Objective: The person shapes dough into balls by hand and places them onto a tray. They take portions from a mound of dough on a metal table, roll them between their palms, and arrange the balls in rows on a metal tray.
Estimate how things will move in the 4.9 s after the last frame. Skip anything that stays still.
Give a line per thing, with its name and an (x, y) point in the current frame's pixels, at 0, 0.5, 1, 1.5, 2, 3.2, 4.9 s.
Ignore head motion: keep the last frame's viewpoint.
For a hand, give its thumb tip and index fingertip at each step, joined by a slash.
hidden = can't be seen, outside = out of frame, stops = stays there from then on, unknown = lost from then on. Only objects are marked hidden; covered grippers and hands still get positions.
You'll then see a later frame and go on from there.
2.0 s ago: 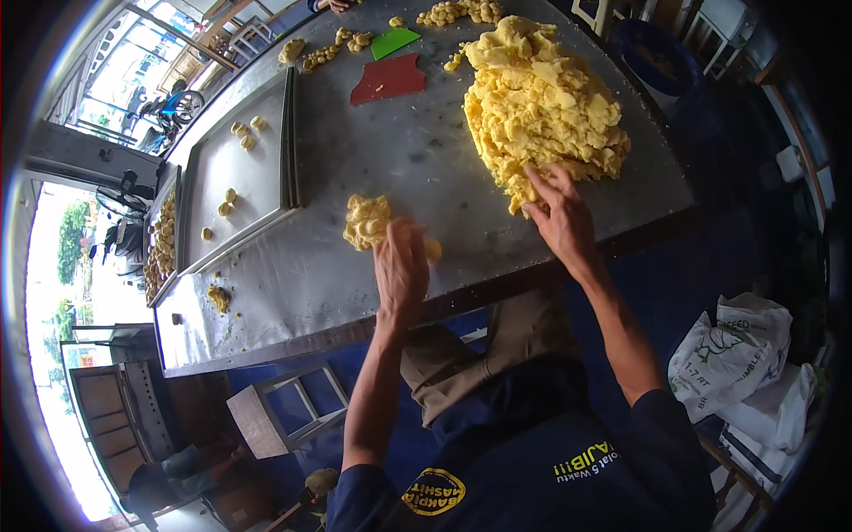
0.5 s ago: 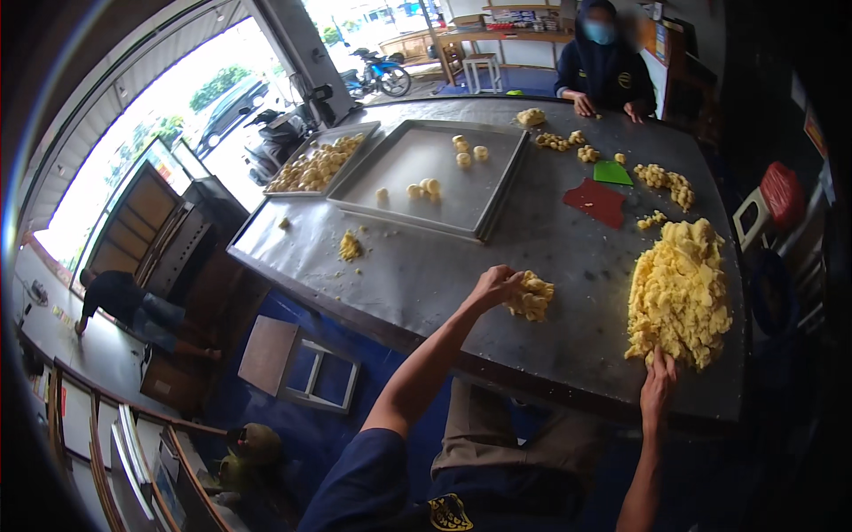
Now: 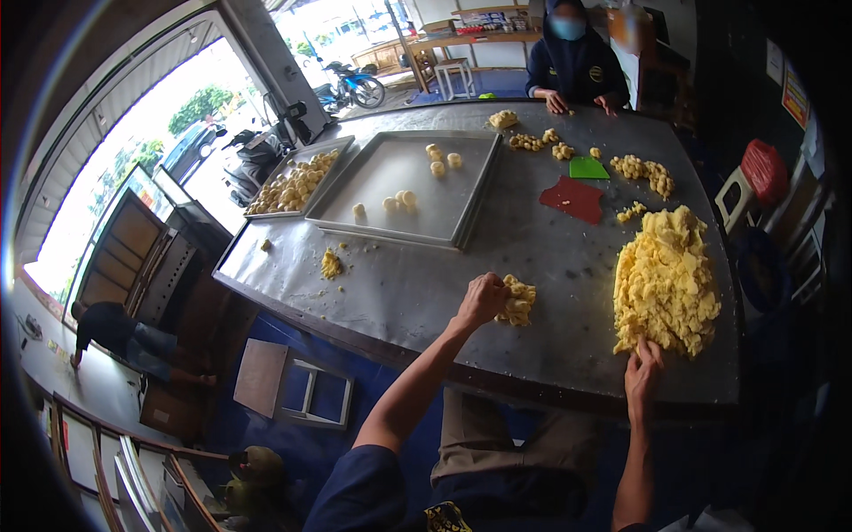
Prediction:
small dough ball: hidden (484, 324) (496, 334) (508, 344) (520, 354) (554, 361) (391, 176)
left hand: (505, 289)/(500, 284) (513, 330)/(521, 315) (571, 321)/(570, 304) (565, 327)/(563, 317) (535, 344)/(534, 335) (573, 368)/(573, 352) (567, 306)/(562, 306)
right hand: (637, 355)/(645, 335) (640, 372)/(646, 349) (647, 360)/(649, 341) (652, 370)/(653, 352) (650, 371)/(649, 353) (577, 356)/(582, 337) (621, 356)/(632, 337)

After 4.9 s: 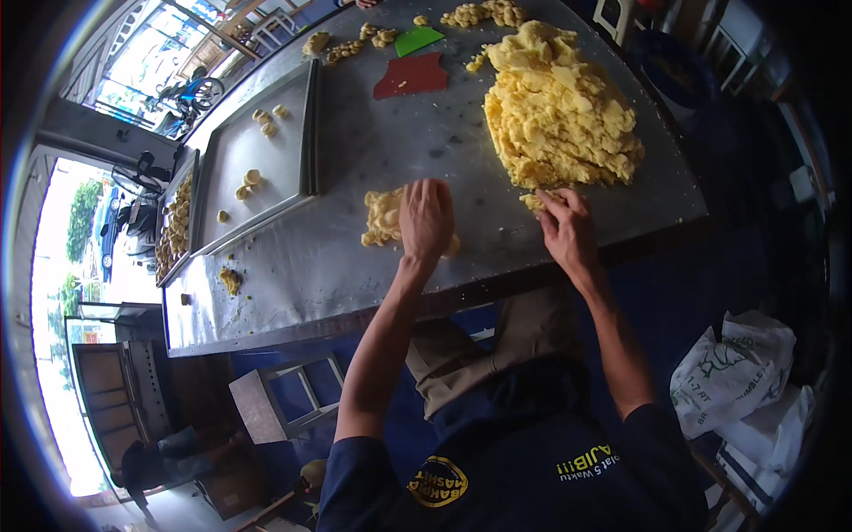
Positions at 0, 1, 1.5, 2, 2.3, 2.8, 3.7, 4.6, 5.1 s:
left hand: (447, 191)/(442, 193) (375, 222)/(371, 217) (385, 234)/(383, 224) (459, 236)/(452, 224) (471, 201)/(459, 185) (483, 219)/(471, 190) (455, 233)/(459, 227) (491, 249)/(481, 239) (502, 260)/(492, 243)
right hand: (541, 213)/(542, 189) (570, 207)/(563, 185) (572, 198)/(563, 178) (572, 195)/(567, 181) (584, 198)/(576, 177) (582, 203)/(578, 183) (558, 238)/(548, 214) (486, 256)/(476, 244) (484, 249)/(483, 221)

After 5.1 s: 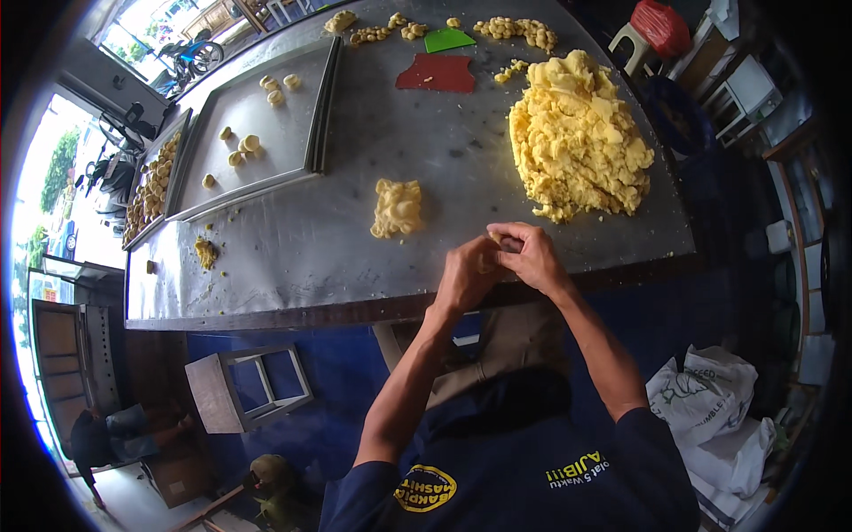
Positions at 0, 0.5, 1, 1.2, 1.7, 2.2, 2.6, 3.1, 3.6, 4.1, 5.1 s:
small dough ball: (474, 255) (469, 256) (471, 242) (468, 244) (462, 251) (448, 258) (276, 123) stops
left hand: (504, 268)/(497, 250) (487, 242)/(484, 240) (464, 230)/(476, 234) (482, 248)/(478, 239) (460, 207)/(455, 210) (438, 252)/(435, 228) (411, 213)/(406, 197) (397, 200)/(397, 195) (448, 222)/(442, 219) (487, 208)/(474, 191) (469, 224)/(456, 210)
right hand: (489, 256)/(490, 228) (542, 214)/(540, 189) (564, 232)/(555, 206) (556, 222)/(550, 193) (559, 226)/(558, 208) (560, 229)/(561, 207) (559, 222)/(565, 196) (573, 220)/(574, 196) (566, 217)/(561, 204) (571, 234)/(572, 211) (573, 250)/(562, 222)

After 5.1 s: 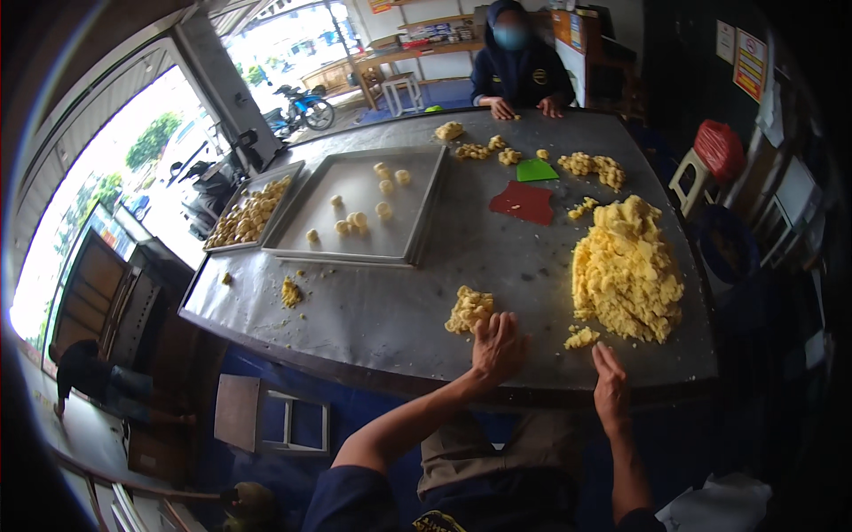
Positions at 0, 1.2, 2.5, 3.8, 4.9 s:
small dough ball: hidden (529, 345) (515, 345) (507, 351) (391, 221)
left hand: (525, 338)/(517, 324) (534, 357)/(528, 344) (517, 331)/(526, 334) (504, 341)/(511, 327) (465, 304)/(468, 299)
right hand: (607, 372)/(602, 346) (534, 361)/(534, 349) (598, 323)/(598, 303) (597, 342)/(593, 326) (604, 333)/(601, 315)

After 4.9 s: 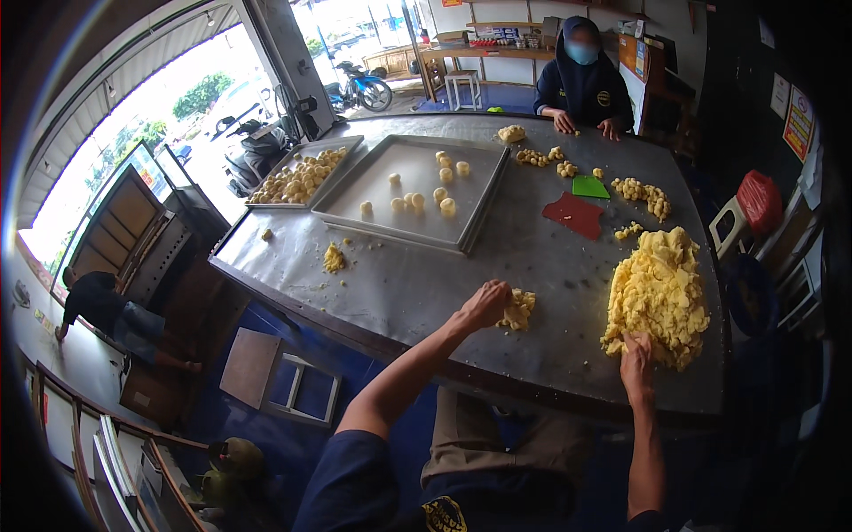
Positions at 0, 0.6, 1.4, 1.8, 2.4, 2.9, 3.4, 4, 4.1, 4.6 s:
flattened dough piece: hidden hidden hidden (542, 352) (552, 357) (552, 354) (553, 354) (557, 351) stops
left hand: (510, 300)/(512, 295) (574, 341)/(565, 327) (562, 333)/(558, 322) (540, 350)/(536, 343) (545, 351)/(542, 346) (547, 351)/(544, 346) (550, 350)/(546, 345) (556, 351)/(555, 343) stops
right hand: (631, 355)/(632, 337) (627, 368)/(633, 349) (611, 385)/(621, 360) (631, 358)/(641, 341) (649, 261)/(665, 214) (648, 258)/(658, 239) (640, 283)/(648, 241) (646, 273)/(654, 238) (642, 285)/(648, 243) (651, 292)/(652, 244)

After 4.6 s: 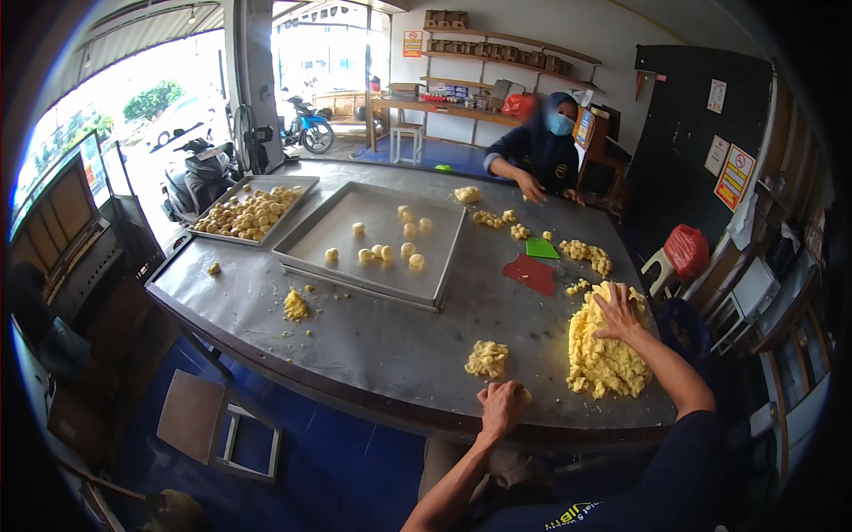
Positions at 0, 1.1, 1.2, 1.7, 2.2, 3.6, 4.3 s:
flattened dough piece: (524, 395) (517, 401) (525, 400) hidden hidden (507, 393) (503, 393)
large yellow dough chunk: hidden (613, 256) (609, 243) (595, 228) (544, 204) stops
left hand: (523, 396)/(520, 387) (508, 402)/(504, 395) (515, 400)/(512, 392) (529, 397)/(527, 400) (524, 404)/(522, 395) (509, 391)/(504, 383) (502, 391)/(501, 384)
right hand: (596, 336)/(596, 296) (614, 232)/(602, 240) (614, 219)/(600, 225) (590, 198)/(582, 213) (589, 232)/(588, 237) (568, 390)/(575, 375) (578, 400)/(580, 386)

